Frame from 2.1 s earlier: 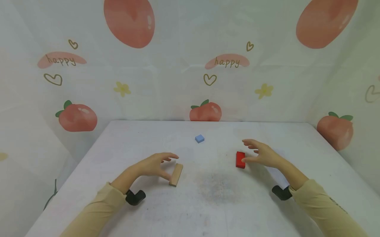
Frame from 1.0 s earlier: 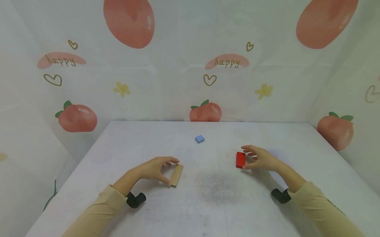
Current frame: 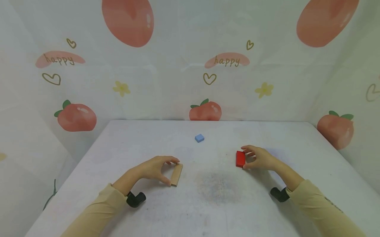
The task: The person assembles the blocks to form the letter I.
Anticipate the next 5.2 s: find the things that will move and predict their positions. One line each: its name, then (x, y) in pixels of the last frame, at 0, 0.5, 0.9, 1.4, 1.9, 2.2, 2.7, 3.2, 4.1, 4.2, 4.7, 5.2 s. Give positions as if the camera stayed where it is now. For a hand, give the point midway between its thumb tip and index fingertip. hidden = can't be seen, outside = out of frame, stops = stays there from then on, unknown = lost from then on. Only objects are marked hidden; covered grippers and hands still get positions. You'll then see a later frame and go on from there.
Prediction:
long plain wooden block: (176, 174) (179, 172) (184, 167) (193, 164) (202, 163) (205, 163) (211, 162) (215, 161) stops
left hand: (173, 174) (176, 170) (181, 166) (189, 162) (198, 162) (202, 163) (208, 162) (211, 161) stops

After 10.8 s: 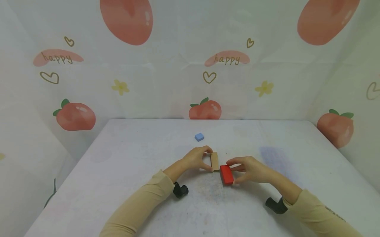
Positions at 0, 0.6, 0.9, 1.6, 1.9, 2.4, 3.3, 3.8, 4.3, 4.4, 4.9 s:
red rectangular block: (227, 175) (226, 179) (226, 179) (222, 182) (221, 182) (219, 183) stops
right hand: (229, 175) (229, 179) (227, 180) (225, 182) (224, 183) (222, 184) (219, 184) stops

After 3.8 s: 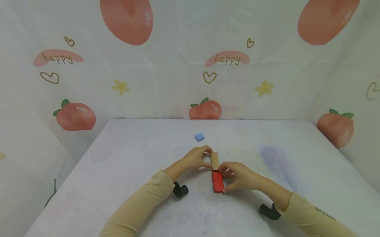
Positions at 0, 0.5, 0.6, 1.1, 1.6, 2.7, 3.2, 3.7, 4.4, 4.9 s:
right hand: (220, 183) (220, 182) (219, 182) (219, 181) (219, 181) (219, 179) (222, 172) (222, 157) (215, 144) (208, 138)

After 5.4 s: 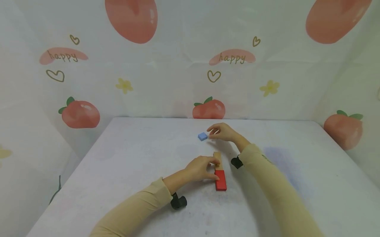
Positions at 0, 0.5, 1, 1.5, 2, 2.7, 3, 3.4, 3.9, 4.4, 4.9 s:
small blue square block: (202, 136) (202, 136) (202, 136) (202, 137) (203, 136) (208, 135) (212, 137) (215, 139) (216, 142) (216, 144) (217, 146)
right hand: (207, 135) (204, 135) (203, 135) (203, 136) (204, 136) (210, 135) (213, 137) (216, 139) (217, 142) (218, 145) (218, 146)

